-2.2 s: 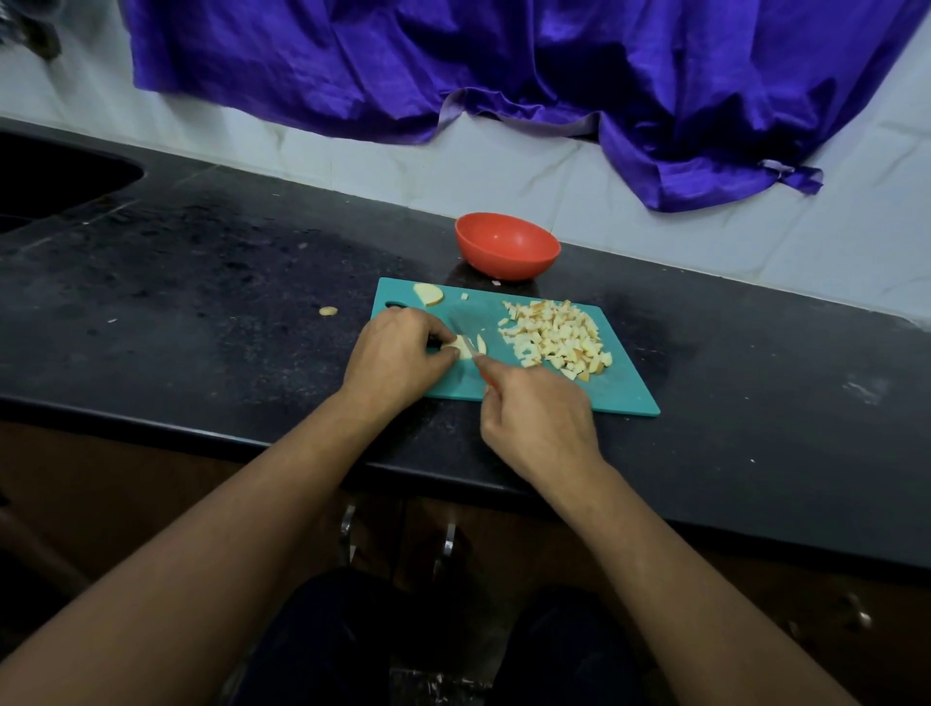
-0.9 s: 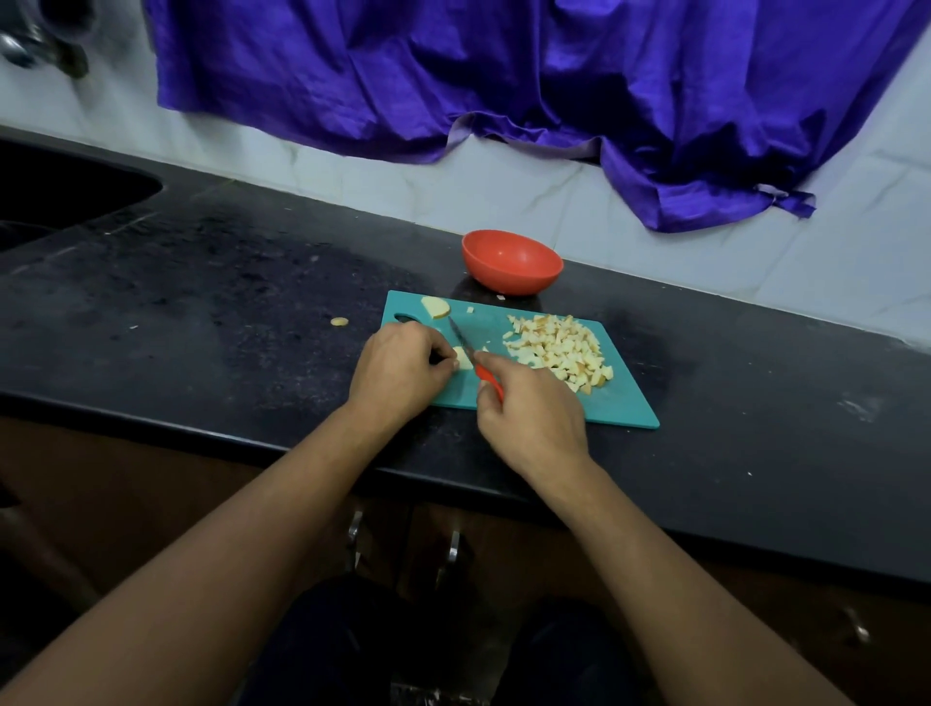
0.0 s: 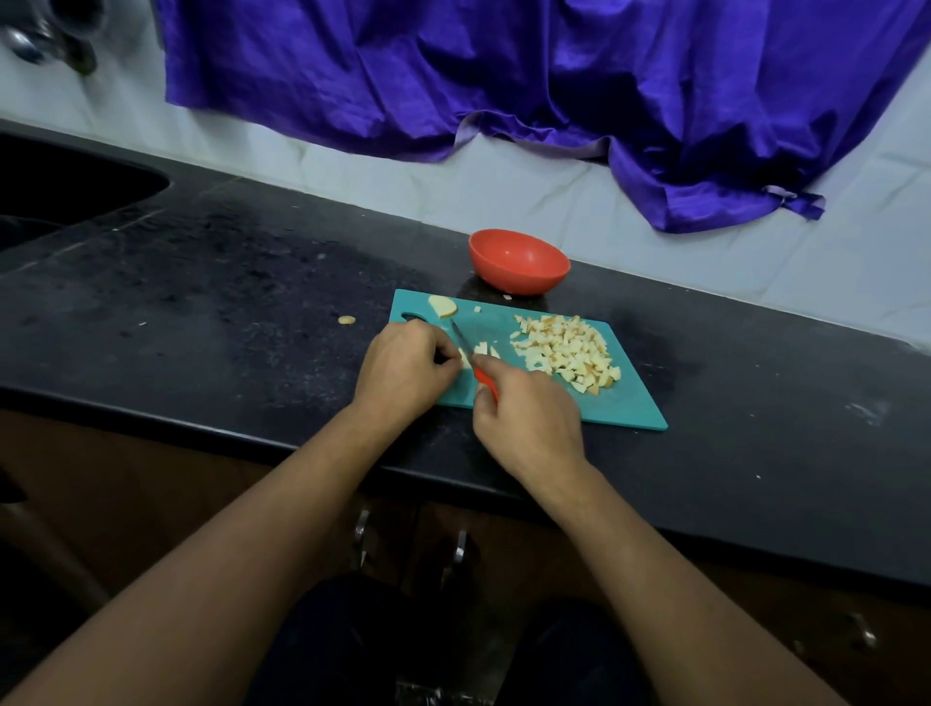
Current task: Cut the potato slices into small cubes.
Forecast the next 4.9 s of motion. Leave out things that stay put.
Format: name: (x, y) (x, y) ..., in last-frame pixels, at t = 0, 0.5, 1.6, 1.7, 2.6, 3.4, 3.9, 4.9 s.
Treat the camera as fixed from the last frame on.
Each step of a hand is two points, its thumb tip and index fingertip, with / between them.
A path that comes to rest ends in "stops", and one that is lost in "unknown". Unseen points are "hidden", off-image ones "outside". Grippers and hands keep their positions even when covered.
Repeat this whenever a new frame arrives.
small knife with orange-red handle: (476, 368) (501, 375) (530, 365) (530, 364) (548, 359) (547, 359) (546, 359) (500, 377)
left hand: (453, 357)/(458, 361) (454, 357)/(456, 359) (444, 353)/(458, 330) (451, 356)/(464, 333) (498, 368)/(502, 362) (454, 363)/(493, 338) (477, 369)/(485, 350) (470, 368)/(470, 338)
right hand: (482, 377)/(474, 342) (507, 386)/(498, 348) (535, 383)/(530, 347) (536, 381)/(533, 345) (555, 378)/(557, 346) (550, 377)/(555, 345) (551, 377)/(555, 346) (508, 388)/(502, 355)

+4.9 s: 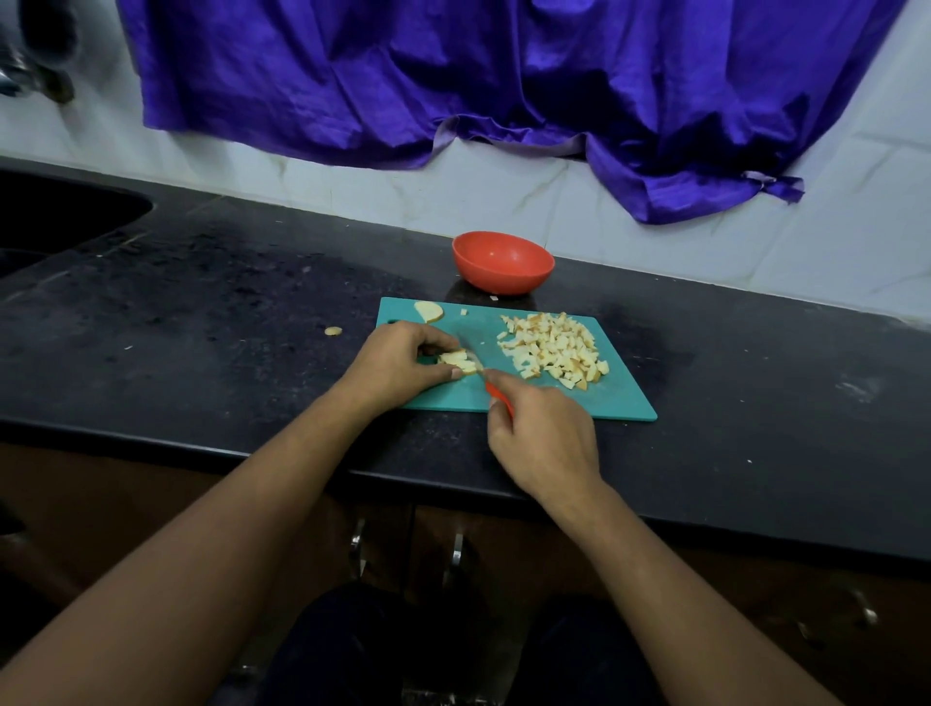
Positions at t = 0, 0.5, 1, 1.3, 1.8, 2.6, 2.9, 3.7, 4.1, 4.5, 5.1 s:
small knife with orange-red handle: (486, 378) (490, 369) (466, 364) (491, 383) (468, 367) (460, 372) (465, 381) (467, 369) (464, 371) (483, 379) (529, 363)
left hand: (457, 371)/(456, 342) (458, 367)/(454, 342) (455, 364)/(453, 352) (457, 363)/(451, 349) (451, 367)/(444, 347) (447, 368)/(447, 360) (444, 362)/(446, 358) (423, 364)/(438, 347) (397, 343)/(417, 324) (397, 344)/(414, 324) (438, 311)/(437, 291)
right hand: (493, 389)/(487, 356) (496, 379)/(492, 343) (470, 384)/(463, 346) (502, 390)/(489, 357) (474, 377)/(467, 345) (467, 385)/(453, 348) (476, 395)/(462, 359) (473, 378)/(469, 343) (470, 385)/(463, 345) (493, 389)/(480, 355) (538, 374)/(531, 341)

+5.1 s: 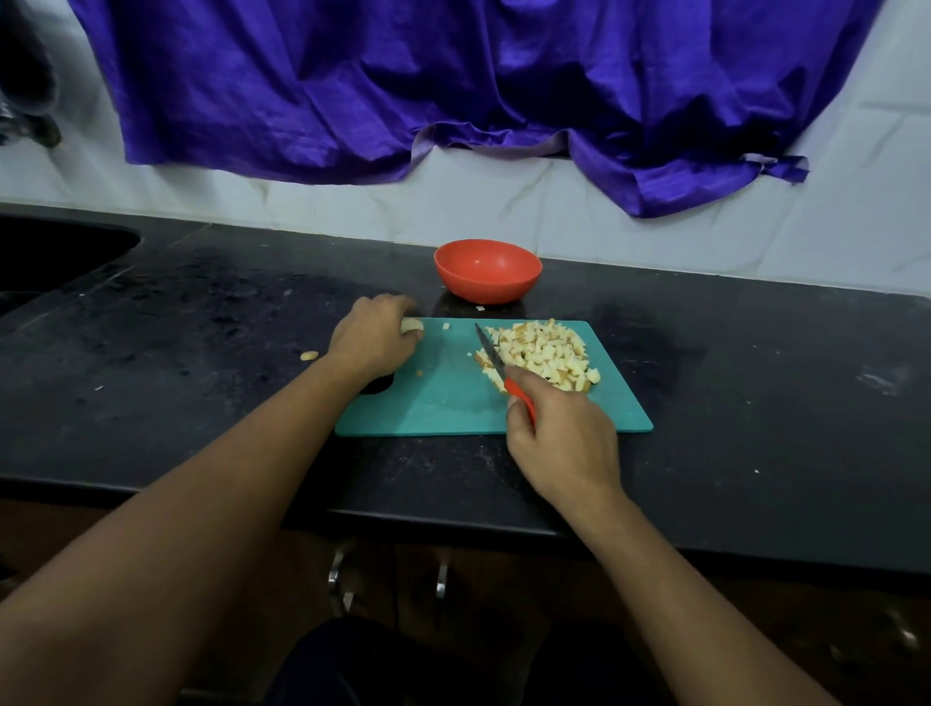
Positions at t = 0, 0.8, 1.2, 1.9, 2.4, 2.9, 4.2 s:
small knife with orange-red handle: (506, 378) (503, 382) (488, 387) (444, 386) (470, 400) (441, 396) (459, 397)
pale potato slice: (412, 326) (433, 378) (438, 383) stops
left hand: (416, 327)/(415, 306) (448, 376)/(429, 364) (440, 382)/(433, 365) (434, 382)/(427, 376) (433, 383)/(423, 377) (430, 384)/(422, 382) (413, 381)/(415, 381)
right hand: (514, 390)/(508, 355) (510, 392)/(505, 359) (494, 401)/(489, 361) (451, 392)/(445, 358) (482, 406)/(470, 372) (445, 405)/(437, 368) (468, 408)/(456, 371)

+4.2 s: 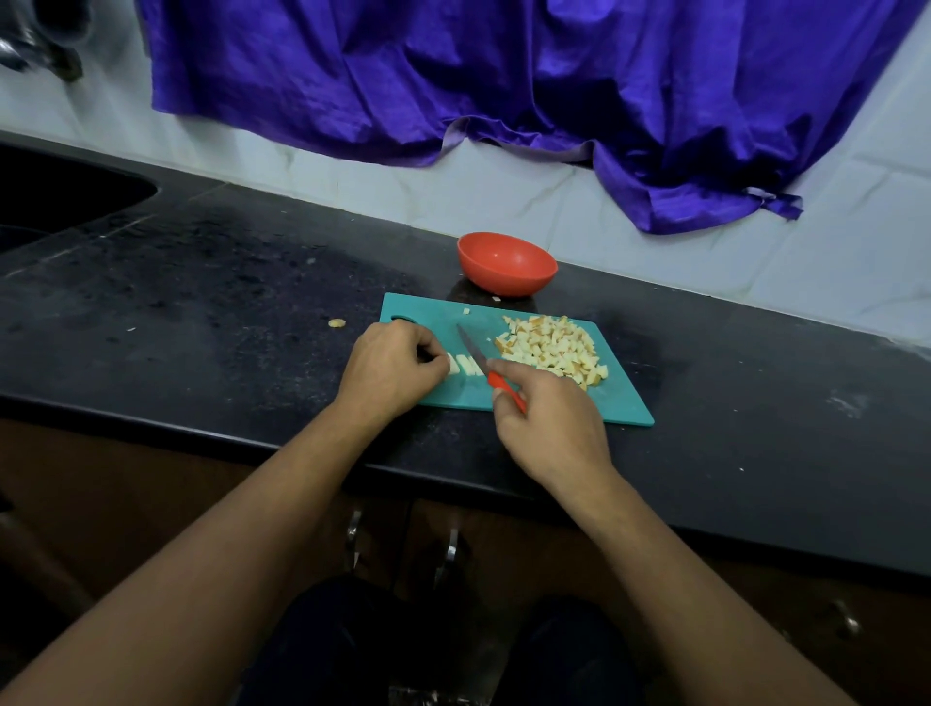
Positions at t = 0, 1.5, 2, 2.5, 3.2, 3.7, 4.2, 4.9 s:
small knife with orange-red handle: (490, 374) (454, 379) (497, 375) (501, 378) (518, 347) stops
left hand: (441, 357)/(442, 358) (437, 363)/(442, 365) (443, 369)/(448, 357) (447, 366)/(455, 334) (473, 373)/(482, 356) (474, 381)/(474, 373) (451, 358)/(470, 358) (461, 372)/(478, 361)
right hand: (499, 385)/(488, 350) (461, 385)/(447, 350) (506, 387)/(494, 362) (509, 387)/(503, 355) (523, 363)/(520, 329) stops

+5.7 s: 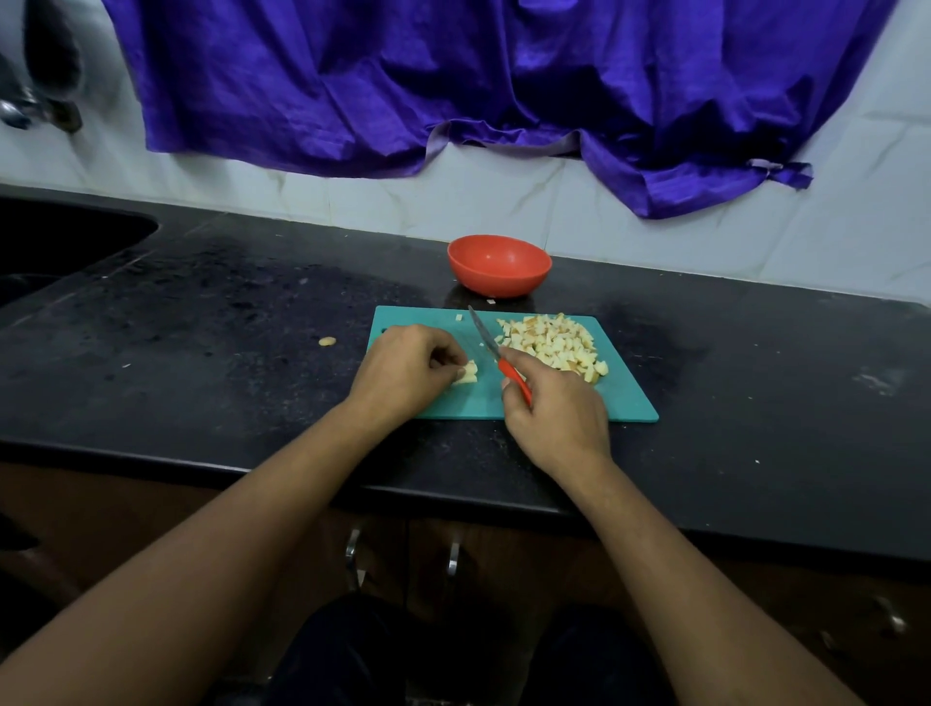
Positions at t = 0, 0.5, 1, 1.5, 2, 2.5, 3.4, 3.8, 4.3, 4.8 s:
small knife with orange-red handle: (500, 360) (487, 378) (493, 369) (463, 367) (489, 386) (460, 366) (462, 364) (459, 361) (472, 358) (487, 367)
pale potato slice: (465, 373) (463, 371) (458, 368) (458, 368) (455, 369) (455, 371) (451, 371) (447, 364) (448, 367) (450, 372)
left hand: (458, 368)/(463, 361) (463, 379)/(462, 363) (457, 366)/(449, 359) (451, 367)/(448, 360) (454, 363)/(447, 356) (447, 365)/(448, 360) (441, 366)/(445, 362) (443, 366)/(445, 346) (436, 364)/(439, 348) (448, 352)/(449, 353)
right hand: (507, 372)/(503, 335) (495, 385)/(485, 354) (500, 381)/(491, 348) (468, 375)/(465, 363) (499, 394)/(487, 362) (465, 372)/(457, 348) (471, 372)/(463, 342) (467, 370)/(461, 343) (480, 365)/(475, 336) (494, 379)/(490, 345)

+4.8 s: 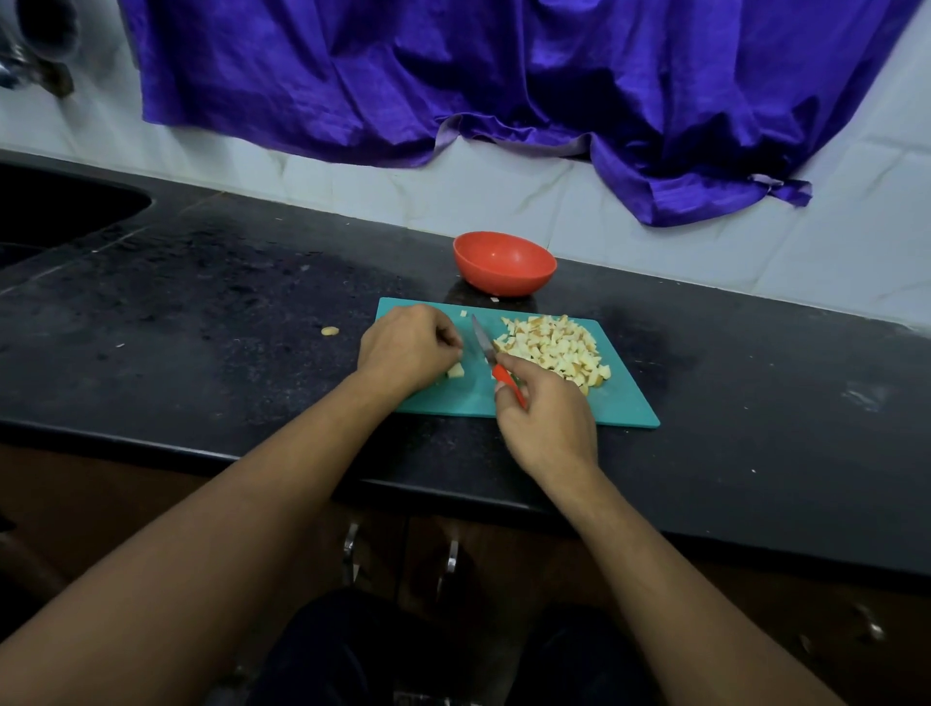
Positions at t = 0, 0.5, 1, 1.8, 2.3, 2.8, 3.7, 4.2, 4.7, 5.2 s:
small knife with orange-red handle: (495, 365) (496, 365) (481, 362) (466, 368) (459, 373) (495, 361) (452, 377) (479, 375) (494, 379) (499, 379)
left hand: (454, 348)/(456, 349) (453, 351)/(450, 352) (443, 359)/(450, 354) (443, 357)/(449, 355) (444, 358)/(447, 359) (431, 360)/(439, 358) (436, 362)/(442, 360) (416, 344)/(426, 339) (402, 350)/(420, 341) (400, 343)/(420, 334)
right hand: (502, 378)/(499, 343) (499, 378)/(500, 344) (489, 375)/(484, 341) (471, 376)/(465, 355) (464, 387)/(455, 350) (504, 374)/(492, 343) (459, 393)/(448, 354) (490, 388)/(477, 355) (507, 391)/(494, 357) (509, 392)/(495, 359)

